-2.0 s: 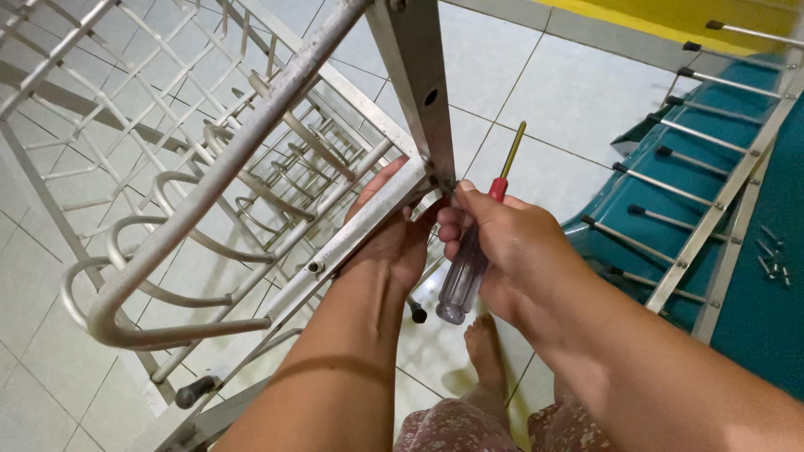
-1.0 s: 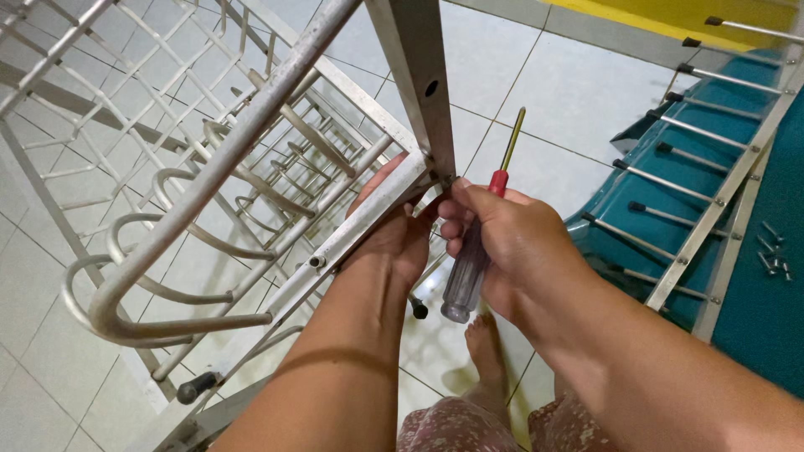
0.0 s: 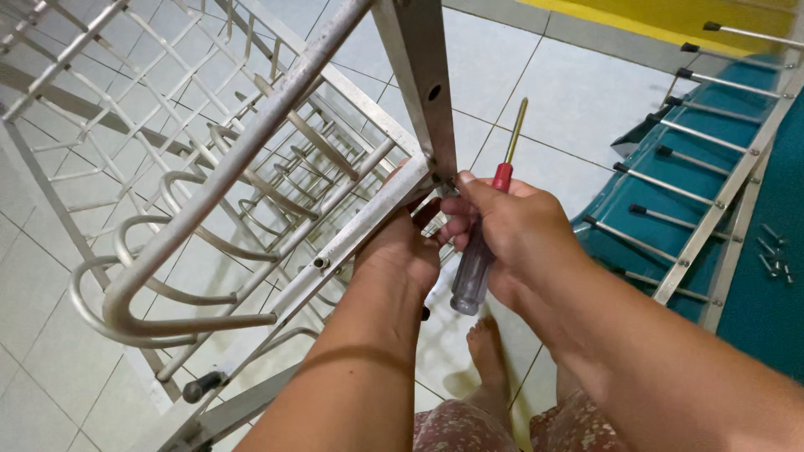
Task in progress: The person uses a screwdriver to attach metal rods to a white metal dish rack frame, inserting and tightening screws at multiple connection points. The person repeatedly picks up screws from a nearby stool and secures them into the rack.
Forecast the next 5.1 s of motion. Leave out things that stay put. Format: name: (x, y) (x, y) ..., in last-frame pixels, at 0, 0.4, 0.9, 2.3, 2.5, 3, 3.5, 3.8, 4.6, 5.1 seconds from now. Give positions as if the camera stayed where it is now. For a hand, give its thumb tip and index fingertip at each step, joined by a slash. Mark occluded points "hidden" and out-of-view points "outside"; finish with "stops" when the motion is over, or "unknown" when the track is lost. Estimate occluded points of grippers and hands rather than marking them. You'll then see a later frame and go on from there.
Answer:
screwdriver with clear and red handle: (494, 203) (494, 205) (491, 210) outside outside outside outside outside outside hidden
metal rail with black-tipped pegs: (744, 169) (744, 169) (744, 169) outside outside outside outside outside hidden hidden
left hand: (405, 167)/(421, 167) (408, 171)/(423, 171) (425, 180)/(444, 183) (686, 272)/(639, 255) (681, 273)/(629, 257) (721, 240)/(675, 250) (783, 218)/(780, 231) (793, 218)/(790, 224) outside unknown
right hand: (464, 176)/(458, 188) (464, 183)/(457, 190) (466, 173)/(458, 195) outside outside outside outside outside outside unknown

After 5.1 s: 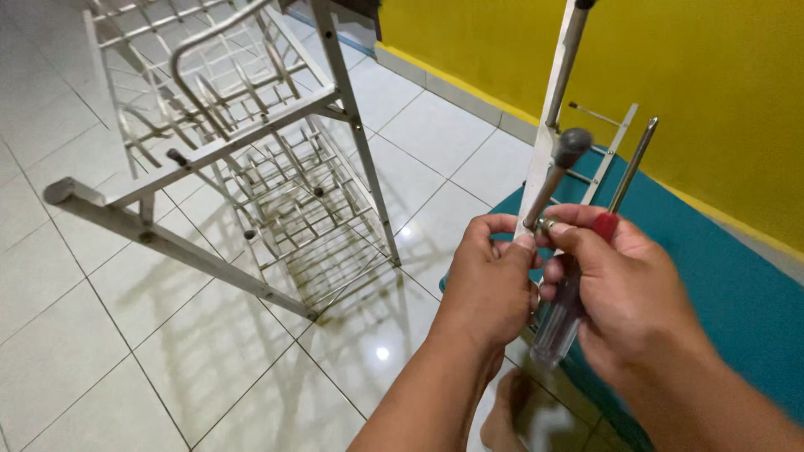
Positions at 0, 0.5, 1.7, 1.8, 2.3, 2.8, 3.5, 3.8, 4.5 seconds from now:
screwdriver with clear and red handle: (597, 241) (447, 167) outside outside outside outside outside outside outside
metal rail with black-tipped pegs: (559, 69) outside outside outside outside outside outside outside outside
small metal screw: (543, 226) (382, 160) outside outside outside outside outside outside outside
left hand: (531, 236)/(526, 231) (376, 166)/(390, 158) outside outside outside outside outside outside outside
right hand: (560, 231)/(550, 220) (402, 160)/(404, 152) outside outside outside outside outside outside outside

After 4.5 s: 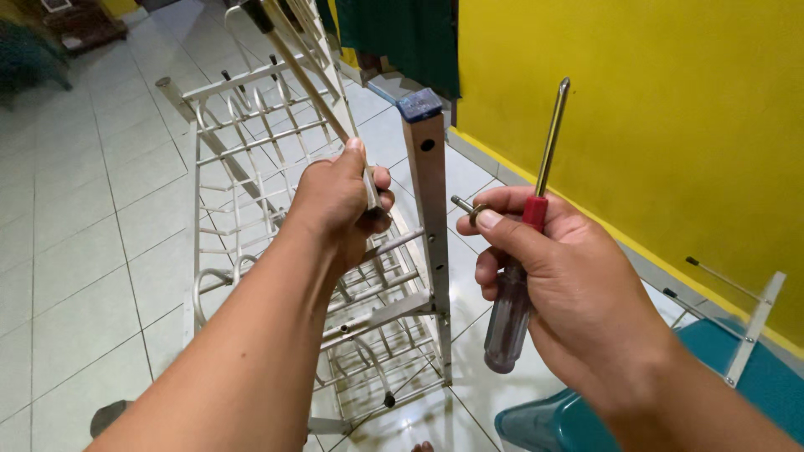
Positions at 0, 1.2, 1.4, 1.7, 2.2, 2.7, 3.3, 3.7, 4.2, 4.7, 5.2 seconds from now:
screwdriver with clear and red handle: (533, 226) (501, 297) (503, 290) (508, 287) (500, 285) (502, 291) (498, 294) (497, 297) (498, 300) (488, 289) (503, 282)
metal rail with black-tipped pegs: (333, 82) (356, 103) (367, 115) (376, 124) (375, 128) (372, 130) (389, 141) (394, 139) (389, 142) (388, 135) (400, 128)
small metal screw: (470, 208) (444, 280) (449, 275) (454, 274) (453, 277) (453, 277) (448, 277) (450, 281) (449, 286) (439, 277) (451, 276)
left hand: (355, 140)/(373, 165) (393, 145)/(389, 163) (403, 161)/(399, 176) (418, 173)/(420, 196) (426, 186)/(430, 214) (434, 186)/(433, 211) (427, 188)/(442, 208) (433, 197)/(441, 211) (428, 201)/(436, 212) (433, 196)/(433, 209) (442, 184)/(441, 201)
right hand: (491, 219)/(483, 208) (451, 288)/(449, 287) (457, 283)/(455, 283) (460, 280)/(459, 279) (459, 287)/(456, 279) (457, 286)/(459, 280) (451, 285)/(453, 282) (451, 293)/(452, 287) (450, 294)/(449, 289) (443, 285)/(445, 282) (452, 282)/(461, 278)

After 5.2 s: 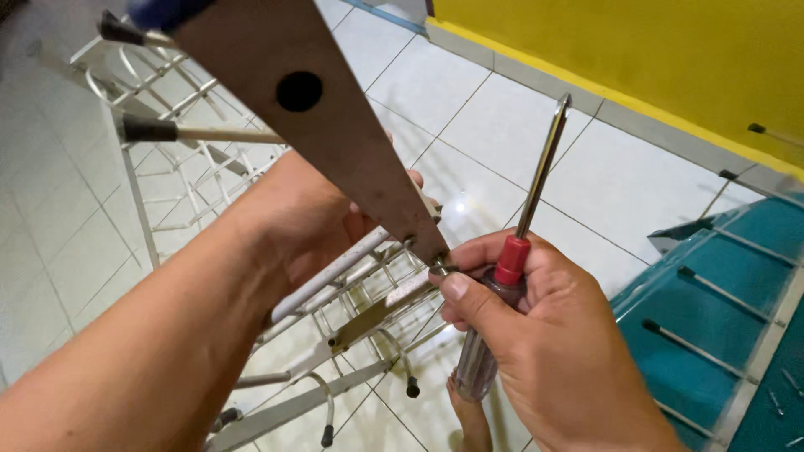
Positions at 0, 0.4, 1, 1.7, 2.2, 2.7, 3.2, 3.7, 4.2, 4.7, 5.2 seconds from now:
screwdriver with clear and red handle: (511, 259) (539, 240) (544, 237) (509, 263) (458, 296) (455, 276) (467, 276) (453, 271) (452, 273) (451, 266) (450, 260)
metal rail with black-tipped pegs: (301, 75) (394, 53) (383, 64) (304, 87) (259, 94) (245, 96) (260, 94) (255, 93) (251, 88) (288, 95) (255, 72)
small metal screw: (442, 266) (475, 250) (480, 254) (443, 245) (401, 267) (403, 249) (411, 255) (397, 250) (405, 242) (403, 240) (396, 242)
left hand: (394, 145)/(400, 168) (432, 116)/(428, 142) (427, 131)/(418, 161) (379, 163)/(388, 173) (367, 161)/(379, 178) (344, 146)/(363, 146) (357, 141)/(377, 138) (362, 149)/(383, 159) (347, 157)/(354, 142) (344, 155)/(341, 124) (345, 161)/(342, 130)
right hand: (445, 278)/(456, 262) (490, 268)/(492, 254) (495, 266)/(491, 251) (457, 257)/(455, 254) (397, 279)/(414, 263) (400, 265)/(413, 249) (410, 264)/(424, 252) (397, 258)/(409, 252) (406, 251)/(417, 247) (400, 252)/(410, 248) (392, 253)/(411, 244)

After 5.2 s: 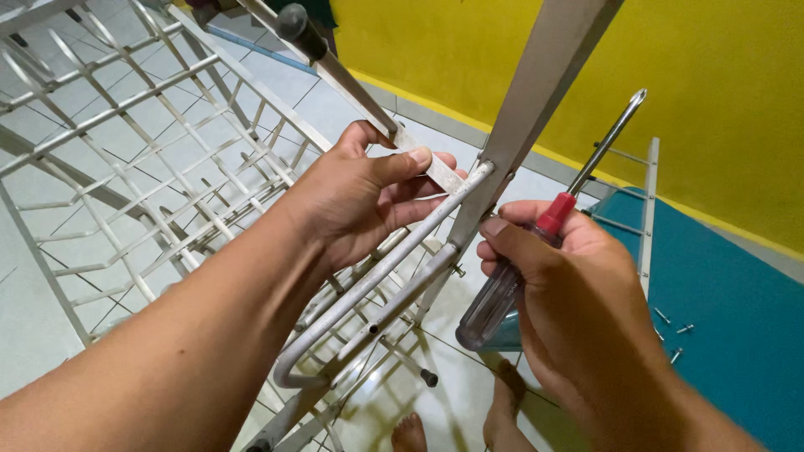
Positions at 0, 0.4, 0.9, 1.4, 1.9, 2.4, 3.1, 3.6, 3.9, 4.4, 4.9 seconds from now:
screwdriver with clear and red handle: (550, 220) (540, 233) (544, 226) (543, 232) (539, 244) (526, 248) (533, 251) (532, 247) (536, 245) (530, 247) (527, 249)
metal rail with black-tipped pegs: (333, 73) (321, 60) (321, 59) (320, 60) (318, 58) (309, 60) (307, 66) (307, 65) (303, 64) (306, 63) (311, 62)
left hand: (423, 152)/(401, 133) (425, 147)/(406, 138) (422, 146)/(411, 131) (424, 148)/(410, 133) (424, 151)/(407, 135) (426, 150)/(424, 151) (431, 153)/(442, 161) stops
right hand: (491, 224)/(500, 218) (497, 218)/(487, 223) (492, 220)/(494, 222) (501, 214)/(488, 221) (500, 225)/(495, 227) (501, 216)/(484, 230) (506, 217)/(495, 227) (505, 213)/(493, 219) (498, 230)/(488, 231) (498, 223)/(486, 243) (496, 218)/(491, 230)

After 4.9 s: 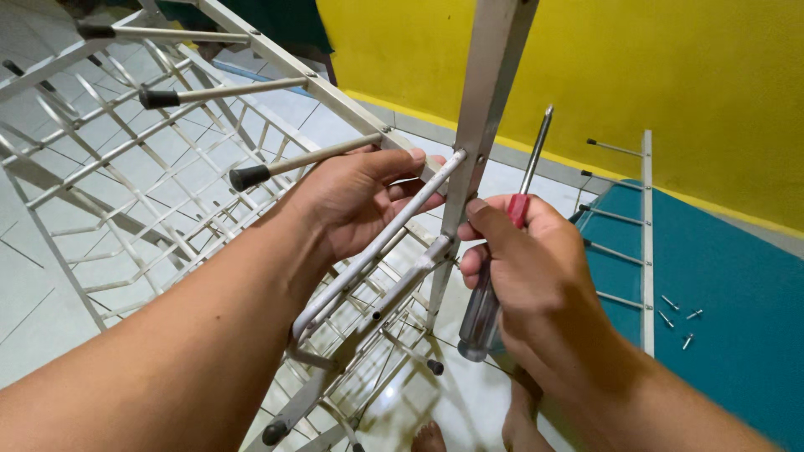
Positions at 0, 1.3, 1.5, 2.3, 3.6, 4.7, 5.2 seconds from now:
screwdriver with clear and red handle: (510, 232) (516, 240) (520, 248) outside outside outside outside
metal rail with black-tipped pegs: (310, 82) (287, 57) (258, 23) (258, 23) hidden hidden hidden
metal rail with black-tipped pegs: (648, 256) (648, 256) (648, 256) (648, 256) (665, 218) (674, 178) outside
small metal screw: (688, 340) (688, 340) (688, 340) (688, 340) (688, 340) (708, 311) hidden
left hand: (417, 151)/(431, 158) (433, 167)/(438, 196) (432, 147)/(434, 168) outside (708, 314)/(693, 312) (744, 264)/(715, 256) outside
right hand: (478, 206)/(476, 218) (492, 201)/(484, 215) (491, 207)/(483, 221) (802, 190)/(754, 211) (767, 288)/(777, 287) (800, 260)/(798, 266) outside

